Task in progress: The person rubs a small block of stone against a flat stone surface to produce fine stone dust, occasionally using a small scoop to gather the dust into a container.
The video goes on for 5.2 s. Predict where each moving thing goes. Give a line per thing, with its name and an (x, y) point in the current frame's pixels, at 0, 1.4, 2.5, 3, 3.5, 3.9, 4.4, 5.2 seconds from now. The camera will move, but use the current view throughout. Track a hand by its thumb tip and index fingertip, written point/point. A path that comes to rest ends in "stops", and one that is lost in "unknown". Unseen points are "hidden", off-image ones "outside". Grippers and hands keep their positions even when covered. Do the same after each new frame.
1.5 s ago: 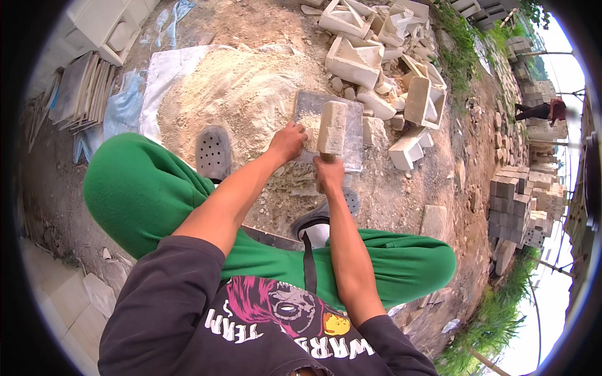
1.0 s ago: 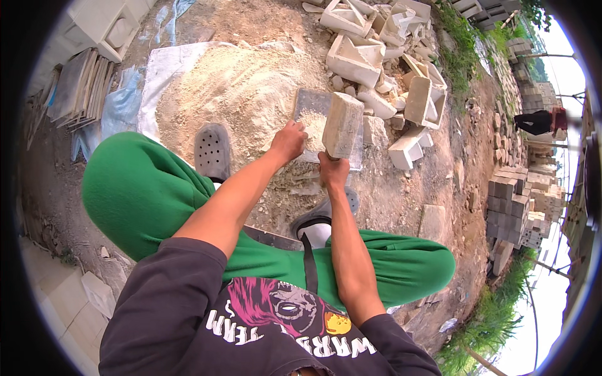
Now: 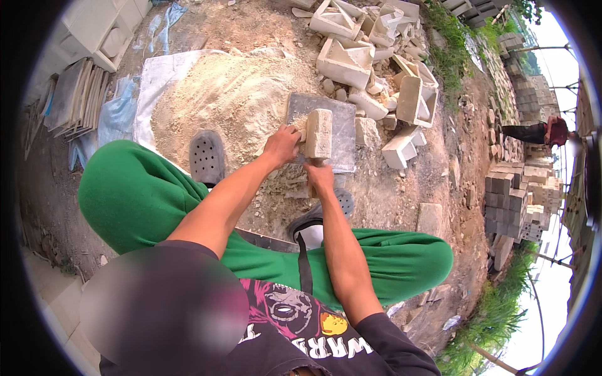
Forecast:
wooden block mallet: (319, 134) (325, 122) (319, 122) (315, 127) (327, 134) (329, 136) (320, 122) (306, 130)
left hand: (296, 147)/(297, 140) (293, 145)/(295, 128) (289, 142)/(288, 133) (275, 139)/(271, 126) (295, 144)/(297, 140) (299, 136)/(303, 133) (280, 132)/(279, 122) (272, 143)/(271, 126)
right hand: (306, 165)/(310, 169) (308, 152)/(314, 152) (304, 153)/(311, 155) (301, 158)/(307, 162) (306, 161)/(311, 166) (309, 163)/(312, 168) (303, 154)/(308, 156) (298, 165)/(306, 169)

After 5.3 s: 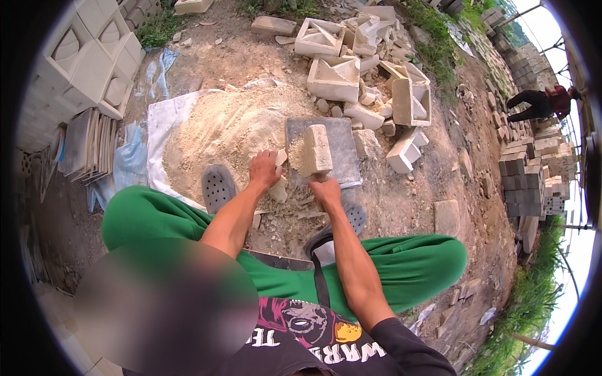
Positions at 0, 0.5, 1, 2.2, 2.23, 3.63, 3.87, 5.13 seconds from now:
wooden block mallet: (318, 149) (342, 155) (332, 141) (321, 152) (321, 151) (316, 151) (322, 140) (319, 152)
small cream stone chunk: (280, 157) (305, 155) hidden hidden hidden hidden hidden hidden
left hand: (279, 169)/(276, 154) (301, 164)/(303, 149) (301, 161)/(306, 152) (301, 158)/(298, 146) (301, 158)/(297, 146) (297, 160)/(299, 155) stops
right hand: (310, 183)/(317, 185) (324, 181)/(331, 188) (314, 172)/(321, 173) (313, 180)/(318, 182) (313, 180)/(318, 182) (310, 178)/(317, 180) (312, 172)/(320, 174) (312, 183)/(321, 186)

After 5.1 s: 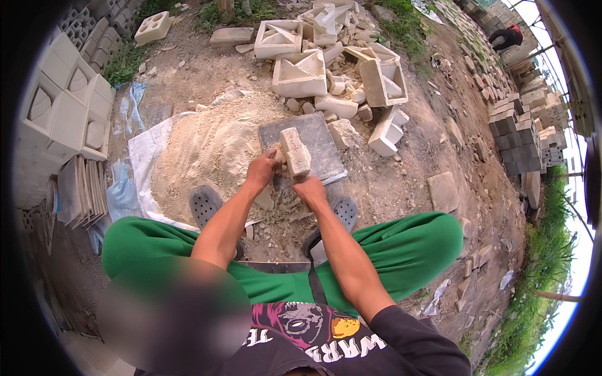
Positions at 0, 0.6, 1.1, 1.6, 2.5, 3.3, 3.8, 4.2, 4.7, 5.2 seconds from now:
wooden block mallet: (295, 152) (320, 148) (321, 148) (304, 134) (283, 148) (292, 147) (323, 144) (297, 135) (289, 135) (303, 144)
left hand: (279, 166)/(280, 157) (264, 167)/(258, 154) (287, 169)/(285, 165) (279, 167)/(279, 159) (265, 171)/(263, 157) (265, 172)/(263, 157) (284, 169)/(285, 164) (270, 162)/(267, 154) (263, 170)/(259, 159) (274, 165)/(273, 159)
right hand: (295, 184)/(305, 185) (308, 178)/(315, 185) (307, 178)/(313, 185) (299, 171)/(307, 174) (286, 179)/(294, 177) (293, 180)/(302, 181) (311, 177)/(320, 181) (290, 172)/(299, 172) (289, 172)/(297, 172) (299, 178)/(307, 182)

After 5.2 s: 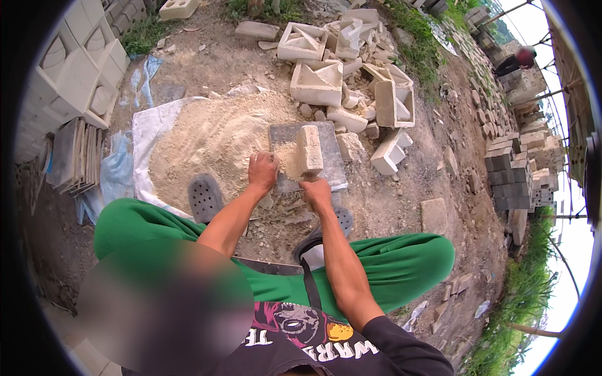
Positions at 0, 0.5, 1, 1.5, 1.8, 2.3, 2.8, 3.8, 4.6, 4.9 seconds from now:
wooden block mallet: (309, 150) (306, 137) (298, 145) (307, 150) (306, 145) (310, 150) (305, 144) (322, 128) (318, 143) (305, 146)
small cream stone chunk: (265, 164) (265, 164) (265, 163) (264, 161) (267, 159) (282, 160) (281, 162) hidden hidden hidden
left hand: (278, 166)/(278, 160) (268, 162)/(267, 152) (265, 172)/(259, 156) (266, 170)/(258, 156) (270, 167)/(262, 151) (284, 168)/(279, 152) (283, 167)/(280, 160) (285, 168)/(285, 164) stops
right hand: (301, 183)/(308, 188) (295, 173)/(300, 173) (290, 180)/(299, 182) (299, 180)/(306, 181) (298, 180)/(306, 183) (299, 182)/(307, 188) (295, 174)/(301, 176) (305, 164)/(310, 168) (305, 172)/(309, 173) (301, 182)/(308, 183)

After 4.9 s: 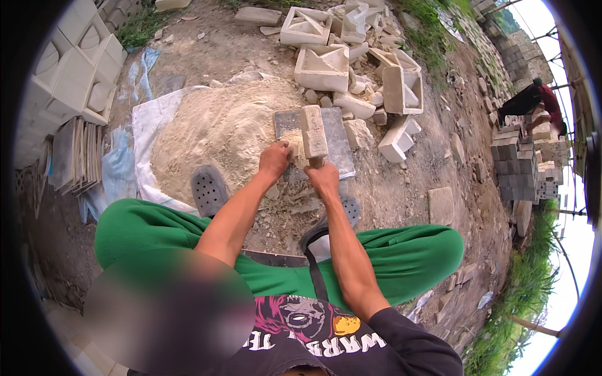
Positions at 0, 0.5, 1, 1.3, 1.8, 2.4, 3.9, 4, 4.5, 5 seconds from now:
wooden block mallet: (313, 133) (313, 134) (309, 139) (314, 138) (319, 139) (319, 137) (322, 128) (334, 117) (319, 128) (314, 137)
left hand: (290, 155)/(291, 152) (291, 154)/(290, 151) (291, 155)/(291, 152) (294, 154)/(292, 149) (298, 151)/(284, 141) (295, 156)/(291, 142) (288, 154)/(288, 153) stops
right hand: (309, 170)/(316, 171) (307, 170)/(314, 172) (306, 176)/(312, 178) (305, 174)/(310, 175) (307, 171)/(312, 171) (308, 170)/(313, 170) (310, 163)/(316, 164) (314, 152)/(320, 155) (308, 164)/(315, 166) (304, 171)/(311, 171)

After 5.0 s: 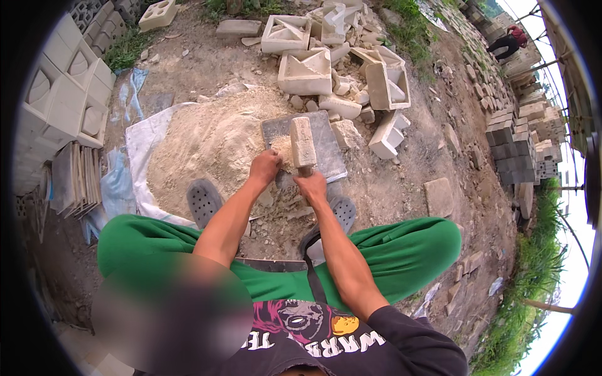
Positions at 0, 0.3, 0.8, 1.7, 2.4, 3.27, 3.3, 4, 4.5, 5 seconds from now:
wooden block mallet: (303, 142) (312, 129) (311, 124) (308, 143) (313, 142) (303, 138) (306, 136) (296, 151) (320, 148) (322, 122)
small cream stone chunk: hidden hidden hidden (258, 161) hidden (258, 158) (258, 158) (260, 159) (261, 160) (285, 157)
left hand: (282, 162)/(280, 162) (284, 164)/(281, 162) (283, 165)/(280, 163) (264, 165)/(258, 152) (282, 160)/(281, 158) (282, 177)/(279, 175) (283, 176)/(280, 174) (273, 159)/(270, 151) (268, 166)/(262, 153) (287, 162)/(284, 152)
right hand: (296, 176)/(303, 176) (296, 163)/(302, 167) (297, 161)/(303, 164) (299, 177)/(305, 180) (302, 174)/(306, 179) (296, 175)/(304, 174) (298, 173)/(306, 172) (292, 182)/(299, 182) (307, 179)/(314, 179) (310, 159)/(314, 163)

